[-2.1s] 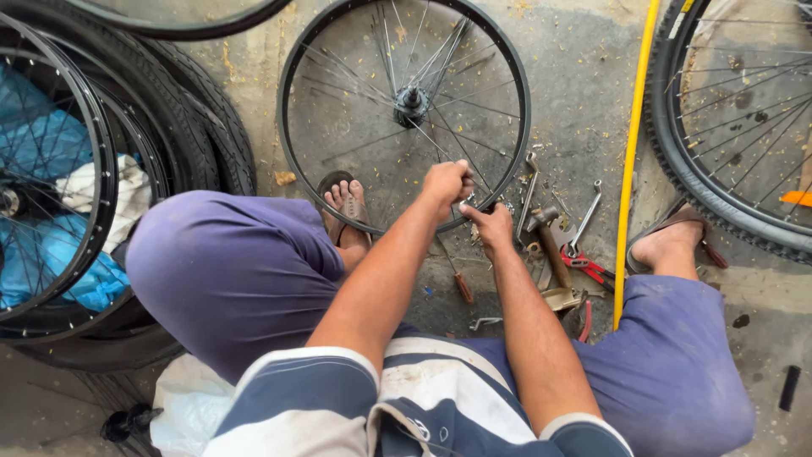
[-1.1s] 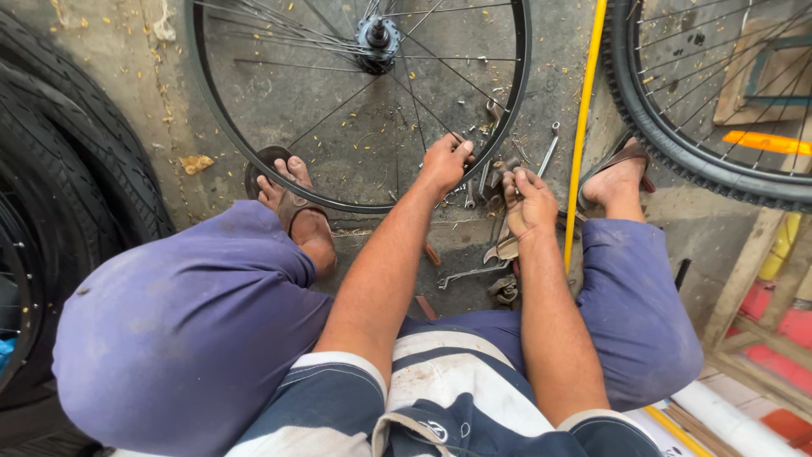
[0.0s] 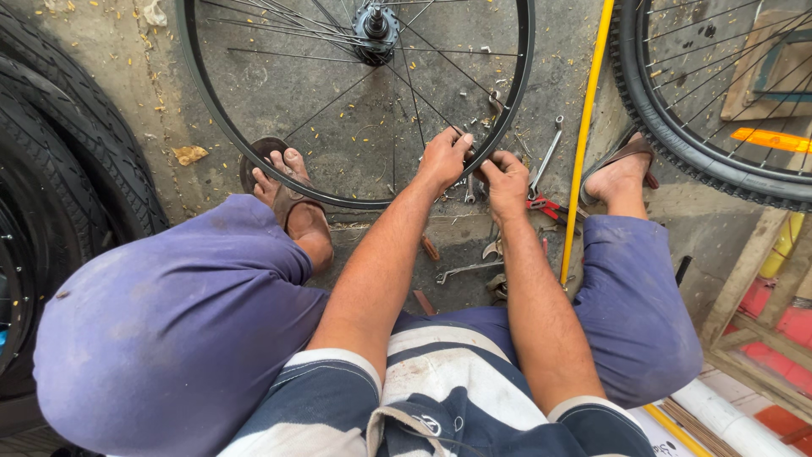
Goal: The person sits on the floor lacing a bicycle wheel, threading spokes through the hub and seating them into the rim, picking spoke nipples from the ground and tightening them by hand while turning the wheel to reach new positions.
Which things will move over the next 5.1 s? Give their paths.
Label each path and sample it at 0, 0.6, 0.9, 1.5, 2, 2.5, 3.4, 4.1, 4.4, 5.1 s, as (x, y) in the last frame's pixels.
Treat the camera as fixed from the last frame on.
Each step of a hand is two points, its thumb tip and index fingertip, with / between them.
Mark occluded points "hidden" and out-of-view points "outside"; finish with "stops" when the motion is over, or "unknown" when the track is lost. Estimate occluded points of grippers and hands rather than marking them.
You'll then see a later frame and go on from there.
right hand: (481, 153)/(479, 151) (501, 156)/(499, 151) (491, 156)/(491, 149) (474, 153)/(476, 145) (472, 150)/(478, 142) (469, 149)/(474, 145) (481, 148)/(483, 141) (487, 147)/(492, 136) (486, 149)/(490, 143) (495, 144)/(500, 131)

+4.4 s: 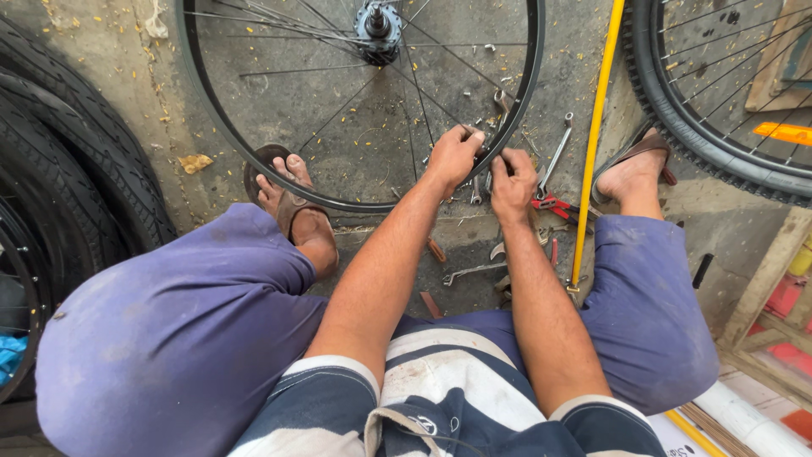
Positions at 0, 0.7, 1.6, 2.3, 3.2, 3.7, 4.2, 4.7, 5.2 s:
black bicycle wheel without tire: (365, 39) (366, 40) (372, 39) (373, 35) (385, 25) (383, 27) (381, 31) (379, 28) (381, 23)
right hand: (493, 154)/(497, 147) (504, 148)/(509, 133) (472, 92)/(464, 79) (489, 143)/(482, 138) (526, 109)/(532, 99) (506, 168)/(509, 160) (498, 162)/(500, 156) (495, 158)/(497, 155) (494, 153)/(495, 146)

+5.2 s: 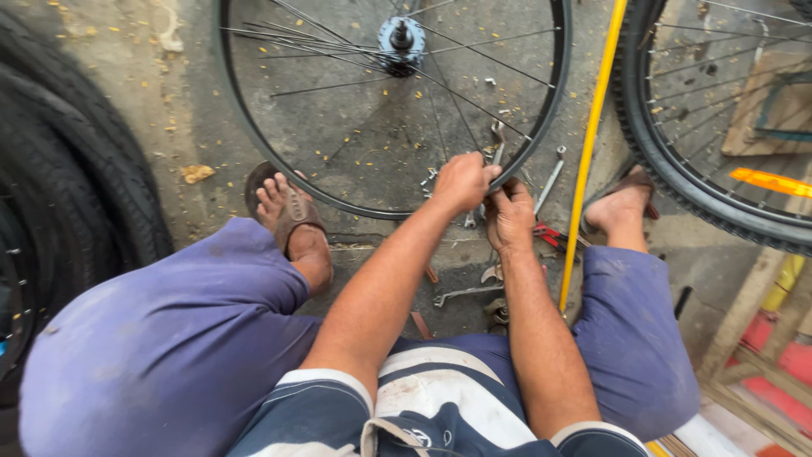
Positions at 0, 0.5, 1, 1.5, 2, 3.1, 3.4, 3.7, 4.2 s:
left hand: (496, 169)/(480, 173) (493, 168)/(480, 171) (475, 176)/(468, 164) (478, 179)/(475, 177) (485, 177)/(478, 175) (484, 177)/(476, 174) (487, 158)/(478, 147) (404, 112)/(373, 83) (418, 100)/(401, 112)

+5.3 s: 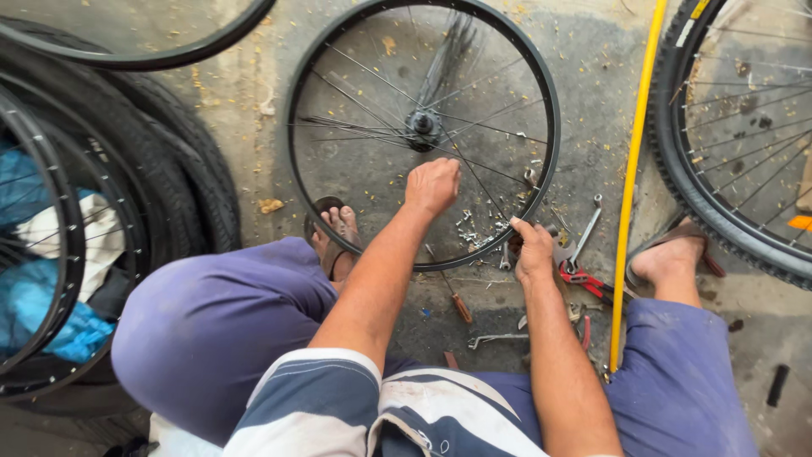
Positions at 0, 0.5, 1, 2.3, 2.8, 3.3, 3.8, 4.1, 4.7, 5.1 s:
left hand: (457, 173)/(450, 171) (392, 135)/(395, 131) (399, 118)/(403, 111) (414, 186)/(409, 174) (392, 176)/(389, 174) (427, 198)/(415, 184) (452, 217)/(442, 210) (477, 228)/(475, 234) (518, 221)/(519, 231) (518, 221)/(517, 230)
right hand: (516, 220)/(517, 223) (510, 216)/(511, 220) (510, 217)/(509, 221) (509, 217)/(508, 220) (501, 217)/(502, 219) (496, 218)/(498, 221) (502, 221)/(501, 223) (521, 215)/(518, 216) (542, 251)/(542, 250) (531, 252)/(539, 247)

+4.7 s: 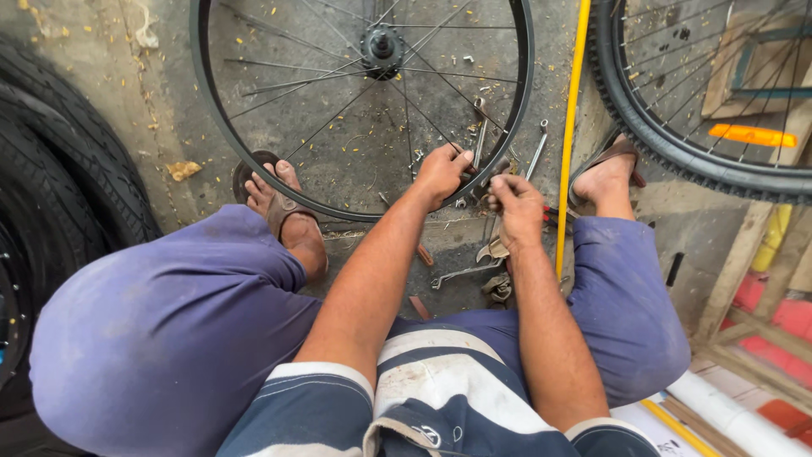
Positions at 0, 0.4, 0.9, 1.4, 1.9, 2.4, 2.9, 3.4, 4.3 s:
left hand: (472, 152)/(472, 162) (472, 152)/(470, 161) (469, 154)/(467, 164) (469, 151)/(466, 164) (468, 155)/(466, 166) (476, 167)/(473, 169) (471, 169)/(458, 164) (468, 164)/(450, 173) (470, 163)/(458, 170)
right hand: (496, 180)/(496, 179) (486, 182)/(493, 176) (478, 177)/(495, 174) (475, 175)/(479, 168) (479, 179)/(482, 175) (484, 176)/(488, 164) (448, 132)/(445, 108) (469, 177)/(468, 166) (488, 166)/(486, 167)

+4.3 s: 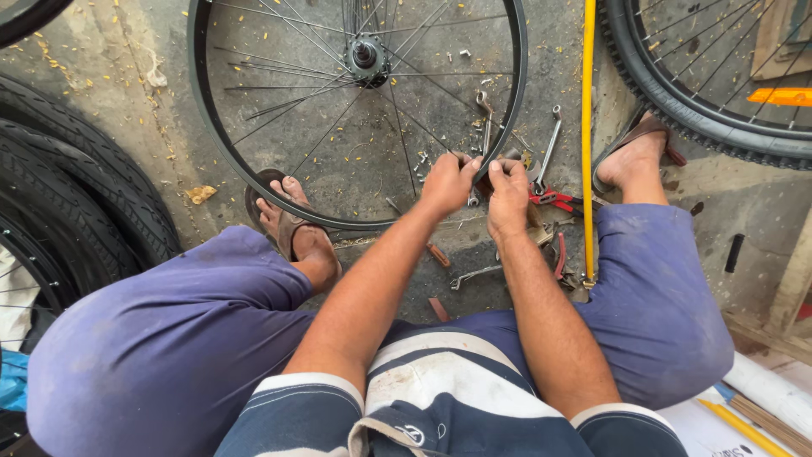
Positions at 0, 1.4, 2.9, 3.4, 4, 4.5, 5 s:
black bicycle wheel without tire: (359, 65) (379, 69) (378, 54) (373, 54) (379, 52) (387, 55) (384, 58)
left hand: (477, 160)/(467, 167) (477, 167)/(474, 169) (485, 163)/(472, 152) (482, 162)/(468, 157) (465, 169)/(458, 157) (474, 164)/(476, 165) (490, 156)/(480, 154)
right hand: (496, 161)/(495, 162) (494, 192)/(505, 187) (485, 178)/(489, 169) (482, 180)/(484, 172) (486, 175)/(497, 161) (487, 169)/(504, 147) (485, 170)/(502, 137)

